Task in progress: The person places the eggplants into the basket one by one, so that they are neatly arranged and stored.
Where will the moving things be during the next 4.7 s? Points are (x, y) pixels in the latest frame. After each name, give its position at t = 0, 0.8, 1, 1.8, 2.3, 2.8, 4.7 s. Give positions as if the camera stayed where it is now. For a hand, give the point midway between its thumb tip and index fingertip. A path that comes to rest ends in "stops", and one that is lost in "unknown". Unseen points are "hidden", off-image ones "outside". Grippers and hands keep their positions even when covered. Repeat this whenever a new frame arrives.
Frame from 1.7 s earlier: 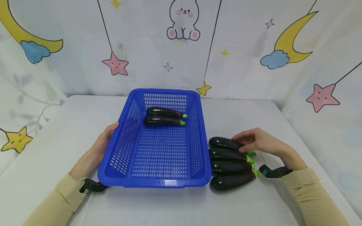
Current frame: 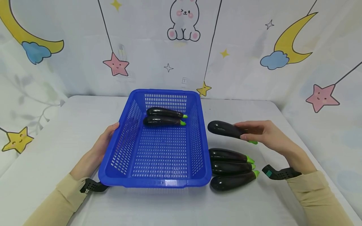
dark purple eggplant with green stem: (230, 131) (222, 128) (218, 127) (199, 123) (193, 123) (190, 121) (154, 115)
right hand: (241, 132) (234, 130) (229, 129) (209, 124) (202, 123) (198, 121) (159, 113)

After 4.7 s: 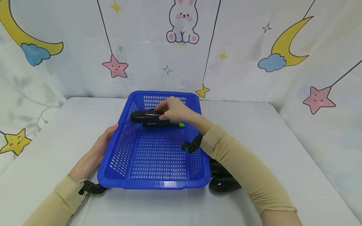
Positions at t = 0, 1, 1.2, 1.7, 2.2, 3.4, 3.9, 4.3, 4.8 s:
dark purple eggplant with green stem: (153, 117) (156, 132) (156, 133) stops
right hand: (158, 115) (160, 129) (161, 131) (164, 132) (165, 131) (163, 123) (171, 118) (183, 117) (201, 116)

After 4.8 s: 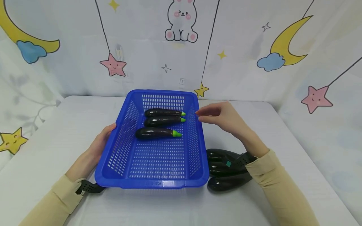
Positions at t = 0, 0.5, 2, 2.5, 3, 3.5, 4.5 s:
right hand: (199, 115) (210, 127) (227, 151) (227, 154) stops

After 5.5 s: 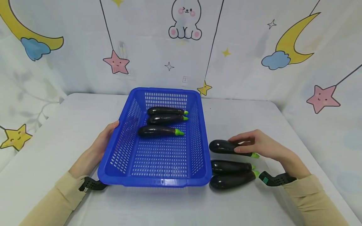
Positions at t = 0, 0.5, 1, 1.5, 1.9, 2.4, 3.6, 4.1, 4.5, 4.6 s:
dark purple eggplant with green stem: (231, 148) (233, 144) (234, 139) (230, 139) (221, 139) (212, 135) (190, 129) (178, 118) (169, 111) (167, 110)
right hand: (235, 146) (237, 142) (240, 137) (236, 137) (227, 138) (216, 135) (192, 129) (181, 117) (171, 109) (169, 108)

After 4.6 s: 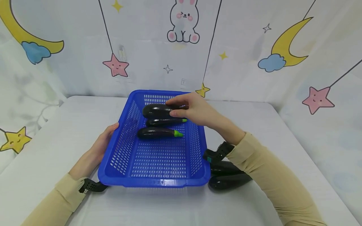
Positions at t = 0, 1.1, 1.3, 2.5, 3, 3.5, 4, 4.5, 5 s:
dark purple eggplant with green stem: (166, 112) (153, 122) (155, 130) (159, 142) stops
right hand: (168, 110) (152, 120) (152, 127) (157, 140) (158, 139) (158, 138) (156, 131) (172, 125) (202, 133)

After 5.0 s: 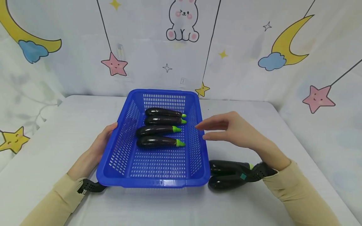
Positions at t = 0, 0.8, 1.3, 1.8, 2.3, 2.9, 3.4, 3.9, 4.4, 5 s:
right hand: (202, 133) (223, 160) (230, 161) (230, 164) stops

